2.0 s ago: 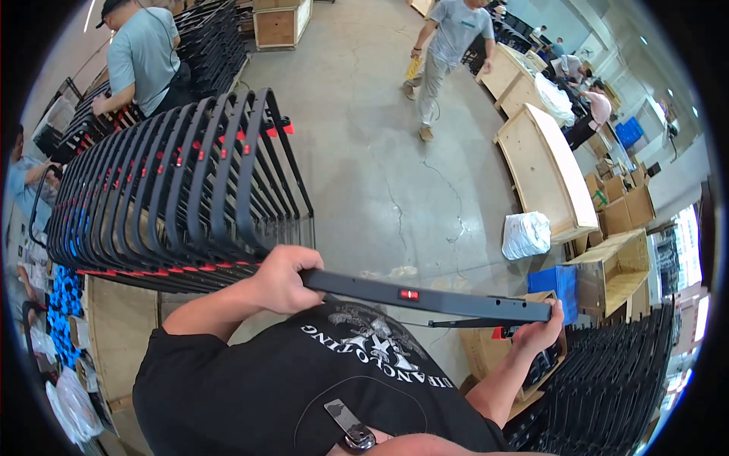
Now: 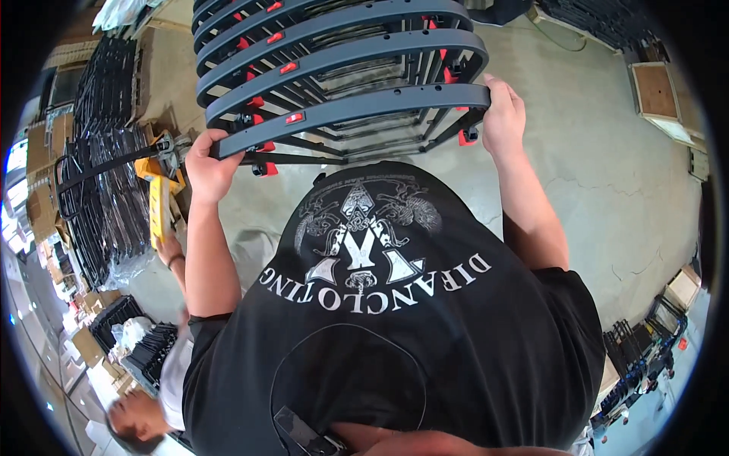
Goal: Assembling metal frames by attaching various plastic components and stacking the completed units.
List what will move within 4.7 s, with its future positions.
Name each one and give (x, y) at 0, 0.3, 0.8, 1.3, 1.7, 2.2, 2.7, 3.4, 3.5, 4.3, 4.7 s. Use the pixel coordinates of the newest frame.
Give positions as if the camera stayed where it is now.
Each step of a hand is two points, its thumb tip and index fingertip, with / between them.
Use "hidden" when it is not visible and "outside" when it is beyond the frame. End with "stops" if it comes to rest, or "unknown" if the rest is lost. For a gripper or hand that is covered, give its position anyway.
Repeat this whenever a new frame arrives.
black metal frame with red clips: (351, 108) (357, 108) (359, 109) (345, 99) (312, 112) (291, 156) stops
left hand: (241, 153)/(231, 141) (243, 151)/(233, 138) (245, 148)/(234, 134) (232, 158)/(208, 133) (195, 214)/(193, 203) (211, 218)/(214, 217) (186, 200)/(189, 201) (143, 134)/(146, 136) (134, 116)/(138, 120) (94, 119)/(95, 122) (81, 138)/(82, 142)
right hand: (488, 73)/(477, 79) (497, 69)/(484, 73) (498, 70)/(488, 80) (425, 61)/(442, 34) (290, 74)/(308, 35) (141, 85)/(143, 67) (166, 97)/(174, 94) (169, 46)/(173, 44) (168, 46)/(172, 45) (111, 62)/(113, 63) (93, 92)/(94, 93)

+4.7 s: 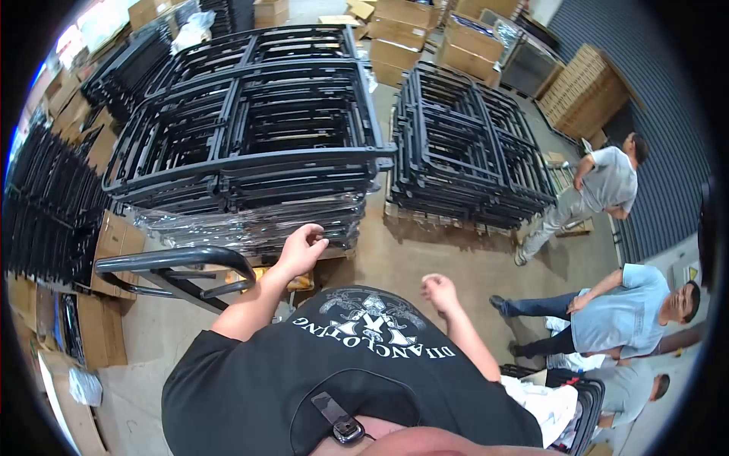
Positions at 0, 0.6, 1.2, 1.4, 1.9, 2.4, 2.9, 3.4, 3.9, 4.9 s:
plain black metal frame: (251, 162) (251, 162) (258, 150) (239, 152) (222, 153) outside outside outside hidden outside
left hand: (325, 244)/(321, 233) (294, 252)/(290, 253) (259, 138)/(262, 148) (244, 137)/(250, 141) (235, 136)/(243, 149) unknown
right hand: (427, 280)/(424, 278) (369, 89)/(370, 94) (357, 40)/(361, 51) (358, 31)/(360, 36) outside (358, 3)/(352, 40) outside unknown

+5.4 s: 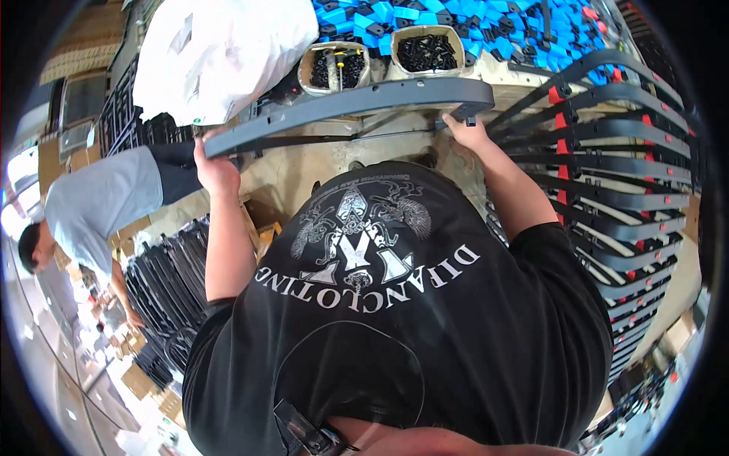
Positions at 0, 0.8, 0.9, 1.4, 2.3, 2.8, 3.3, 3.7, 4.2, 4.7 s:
plain black metal frame: (347, 103) (332, 44) (326, 47) (318, 49) (343, 43) (320, 51) stops
handful of black screws: hidden hidden hidden hidden (415, 58) (433, 114) (463, 166) (458, 168) hidden hidden
left hand: (196, 143)/(211, 132) (261, 55)/(255, 71) (261, 55)/(257, 70) (264, 55)/(260, 70) (257, 58)/(253, 70) (318, 103)/(320, 91) (345, 83)/(344, 72) (333, 71)/(336, 66) (379, 114)/(378, 92) (205, 38)/(202, 32)
right hand: (446, 121)/(455, 111) (432, 93)/(436, 89) (407, 80)/(409, 73) (414, 51)/(414, 46) (418, 36)/(416, 47) (427, 93)/(429, 105) (462, 149)/(461, 160) (459, 150)/(456, 160) (399, 86)/(387, 96) (413, 114)/(411, 126)

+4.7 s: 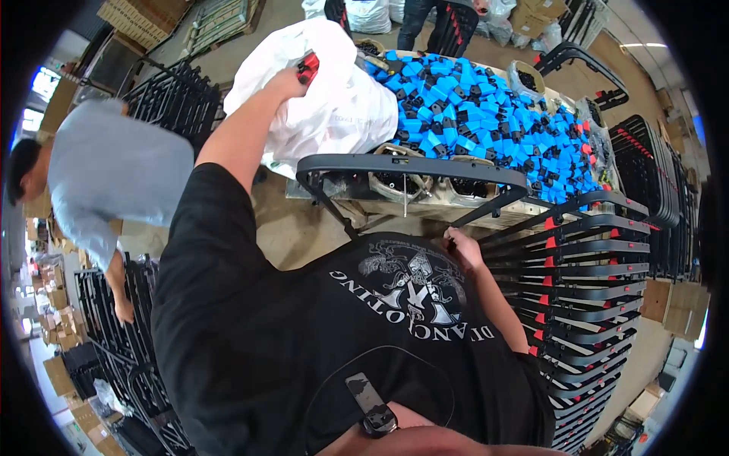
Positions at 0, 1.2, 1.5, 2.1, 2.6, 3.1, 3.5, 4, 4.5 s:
red and black plastic clip: hidden (324, 97) (391, 228) (483, 238) (466, 230) (461, 230) (440, 216) (444, 234) (480, 240)
red and black plastic clip: hidden (302, 96) (373, 227) (437, 242) (435, 243) (433, 244) (431, 244) (416, 250) (458, 250)
handful of black screws: hidden hidden hidden hidden hidden hidden (473, 230) (480, 243) (501, 239)
left hand: (302, 86)/(298, 77) (305, 110)/(308, 74) (375, 230)/(384, 202) (450, 231)/(449, 210) (468, 256)/(470, 224) (467, 249)/(460, 220) (447, 233)/(438, 223) (458, 240)/(451, 227) (489, 243)/(483, 236)
right hand: (450, 228)/(446, 238) (465, 245)/(463, 254) (465, 228)/(469, 245) (491, 219)/(483, 223) (476, 214)/(472, 219) (468, 211)/(461, 222) (474, 220)/(467, 216) (480, 226)/(473, 229) (504, 230)/(501, 225)

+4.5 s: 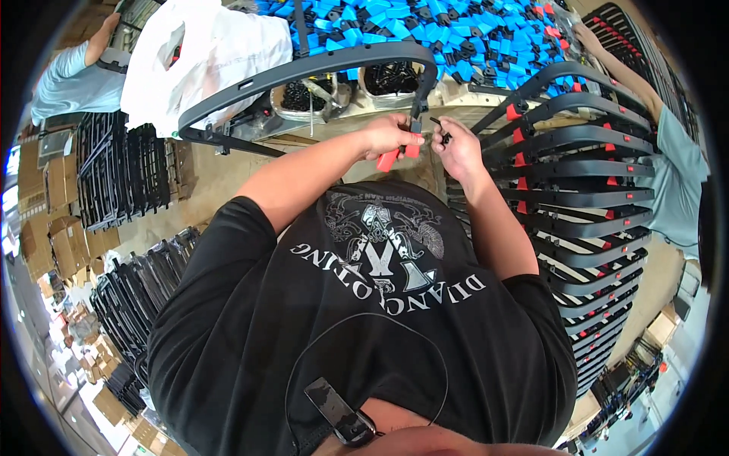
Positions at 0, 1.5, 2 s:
red and black plastic clip: (413, 140) (423, 122) (424, 110)
left hand: (424, 142)/(419, 135) (428, 129)/(422, 125) (423, 133)/(421, 118)
right hand: (444, 123)/(440, 119) (428, 103)/(433, 114) (454, 102)/(424, 120)

